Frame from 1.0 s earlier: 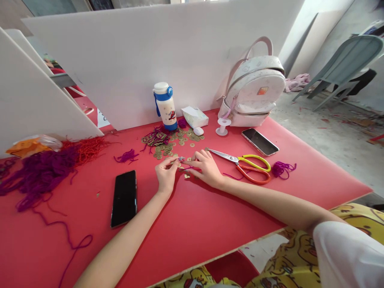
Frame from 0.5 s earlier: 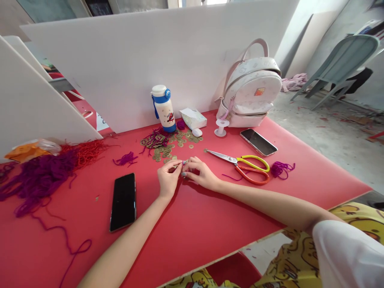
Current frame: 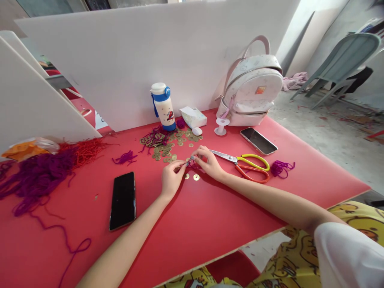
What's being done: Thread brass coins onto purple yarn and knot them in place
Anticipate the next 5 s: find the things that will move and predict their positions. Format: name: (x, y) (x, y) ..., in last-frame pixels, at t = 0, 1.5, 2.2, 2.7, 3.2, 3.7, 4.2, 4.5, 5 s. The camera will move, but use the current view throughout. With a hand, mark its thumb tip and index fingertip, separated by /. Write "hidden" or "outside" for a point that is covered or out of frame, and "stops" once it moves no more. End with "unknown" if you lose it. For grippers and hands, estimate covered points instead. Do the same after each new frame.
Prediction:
right hand: (193, 156)/(193, 160) (192, 161)/(197, 171) (192, 157)/(192, 158) (185, 174)/(187, 174) (191, 160)/(188, 163) (198, 149)/(195, 157) (165, 188)/(160, 185) (129, 214)/(129, 204) (122, 210)/(124, 179)

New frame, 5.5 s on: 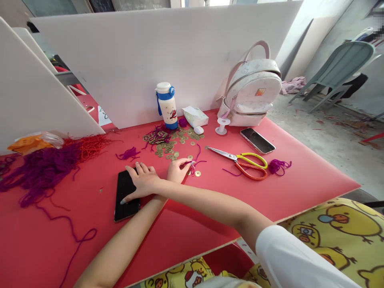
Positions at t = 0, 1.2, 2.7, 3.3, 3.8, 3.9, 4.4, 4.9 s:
purple yarn strand with threaded brass coins: (193, 163) (193, 163) hidden (187, 158) (189, 159) (190, 159) (187, 159) (194, 163)
right hand: (122, 205)/(126, 166) (124, 207)/(126, 167) (172, 167)/(169, 167) (187, 161)/(185, 156) (194, 154)/(192, 157) (195, 153)/(193, 156) (190, 162)/(189, 164) (193, 157)/(194, 161)

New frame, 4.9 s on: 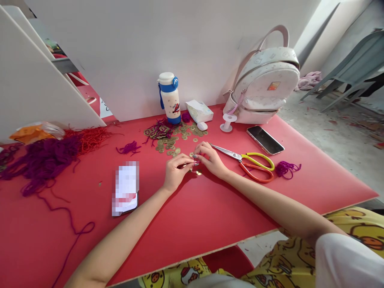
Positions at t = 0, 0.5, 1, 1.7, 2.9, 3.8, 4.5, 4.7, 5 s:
purple yarn strand with threaded brass coins: (196, 162) (193, 159) (202, 166) (187, 157) (190, 157) (193, 158) (191, 158) stops
left hand: (195, 162)/(195, 164) (192, 158)/(192, 160) (201, 170)/(203, 172) (187, 155)/(187, 155) (189, 158)/(191, 158) (192, 158)/(194, 158) (190, 157)/(191, 156) stops
right hand: (195, 155)/(195, 159) (192, 157)/(196, 162) (208, 135)/(209, 146) (188, 163)/(187, 169) (194, 154)/(192, 155) (194, 156)/(197, 156) (206, 141)/(205, 142) (193, 156)/(194, 155) (188, 166)/(191, 168)

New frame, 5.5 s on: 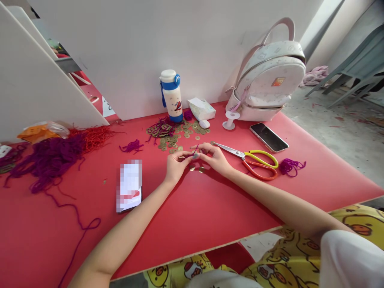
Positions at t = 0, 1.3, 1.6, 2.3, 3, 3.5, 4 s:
purple yarn strand with threaded brass coins: (194, 155) (195, 157) (193, 155) (199, 160) (194, 157) (203, 167) (188, 155)
left hand: (195, 156)/(194, 155) (194, 156)/(195, 156) (193, 154)/(193, 155) (199, 162)/(199, 165) (193, 156)/(193, 156) (203, 165)/(203, 167) (188, 151)/(188, 152)
right hand: (195, 154)/(192, 151) (204, 144)/(201, 144) (192, 162)/(193, 160) (201, 153)/(197, 158) (195, 160)/(197, 163) (205, 141)/(212, 149) (190, 163)/(189, 160)

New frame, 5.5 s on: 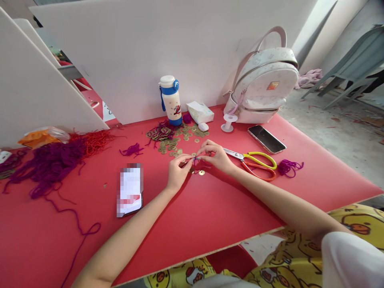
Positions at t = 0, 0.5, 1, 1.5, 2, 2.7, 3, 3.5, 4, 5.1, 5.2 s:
purple yarn strand with threaded brass coins: (195, 158) (197, 159) (197, 159) (192, 157) (194, 158) (197, 163) (201, 165) (192, 158) (195, 159) (195, 160) (191, 159)
left hand: (194, 159)/(196, 159) (194, 160)/(198, 159) (196, 160)/(198, 158) (190, 157)/(189, 155) (193, 158)/(192, 157) (197, 164)/(197, 158) (201, 165)/(201, 162) (190, 156)/(191, 158) (194, 159)/(195, 162) (194, 160)/(195, 162) (190, 157)/(191, 158)
right hand: (198, 157)/(197, 156) (197, 157)/(200, 158) (208, 143)/(214, 153) (194, 162)/(194, 164) (196, 157)/(193, 158) (206, 142)/(203, 149) (206, 141)/(203, 146) (194, 162)/(193, 165) (201, 154)/(198, 158) (197, 156)/(198, 162) (197, 158)/(197, 163)

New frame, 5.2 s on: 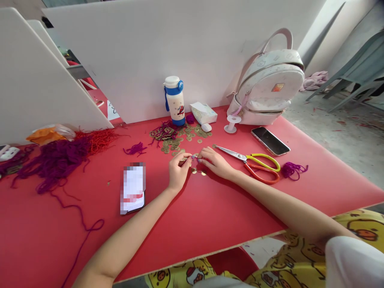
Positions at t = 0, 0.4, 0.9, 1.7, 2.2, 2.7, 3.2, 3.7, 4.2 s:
purple yarn strand with threaded brass coins: (194, 158) (193, 158) (196, 160) (204, 166) (191, 157) (189, 154) (190, 156) (189, 157) (192, 160)
left hand: (193, 157)/(194, 158) (191, 155)/(191, 156) (195, 157)/(195, 159) (204, 165)/(204, 167) (192, 155)/(191, 159) (189, 153)/(189, 154) (189, 154)/(190, 155) (187, 153)/(186, 154) (191, 157)/(192, 157)
right hand: (200, 159)/(199, 163) (200, 160)/(201, 169) (197, 163)/(200, 164) (213, 138)/(210, 143) (195, 167)/(191, 167) (196, 165)/(192, 157) (197, 160)/(193, 156) (195, 166)/(190, 158) (194, 171)/(197, 175)

